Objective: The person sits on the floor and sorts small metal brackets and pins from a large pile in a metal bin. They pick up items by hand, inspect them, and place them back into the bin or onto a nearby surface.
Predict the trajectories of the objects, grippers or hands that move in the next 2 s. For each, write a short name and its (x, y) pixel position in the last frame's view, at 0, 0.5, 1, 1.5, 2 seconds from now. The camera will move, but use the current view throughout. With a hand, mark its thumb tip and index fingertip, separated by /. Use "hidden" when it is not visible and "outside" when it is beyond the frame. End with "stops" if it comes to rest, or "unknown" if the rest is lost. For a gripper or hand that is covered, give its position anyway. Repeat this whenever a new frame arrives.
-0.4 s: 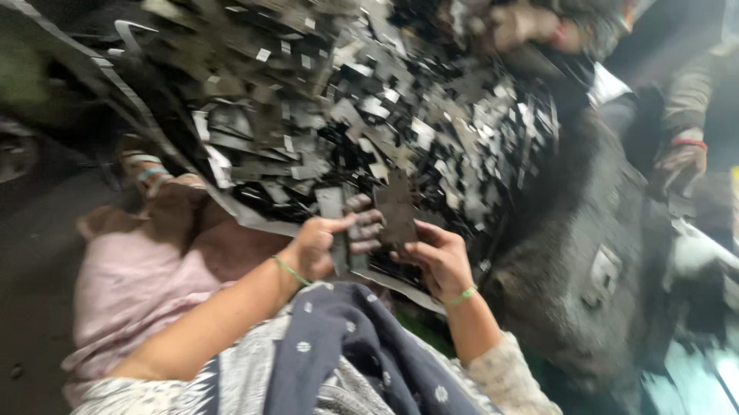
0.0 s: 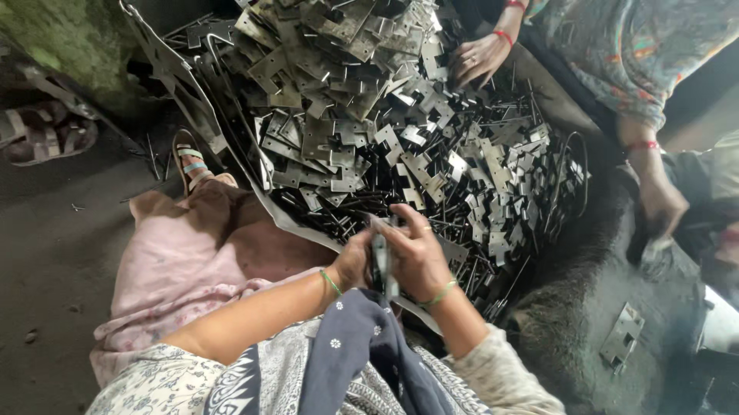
dark notched metal hinge leaf: (385, 263) (463, 239) (634, 301) (623, 294) (625, 335)
grey metal hinge leaf: (379, 261) (462, 244) (634, 301) (623, 294) (625, 335)
shiny notched metal hinge leaf: hidden (334, 141) (306, 185) (315, 190) (325, 155)
left hand: (374, 219)/(404, 232) (358, 198)/(362, 168) (293, 191)/(300, 185) (299, 199)/(296, 172) (343, 184)/(354, 171)
right hand: (399, 245)/(383, 222) (453, 270)/(449, 245) (582, 298)/(594, 284) (592, 293)/(602, 284) (459, 272)/(445, 249)

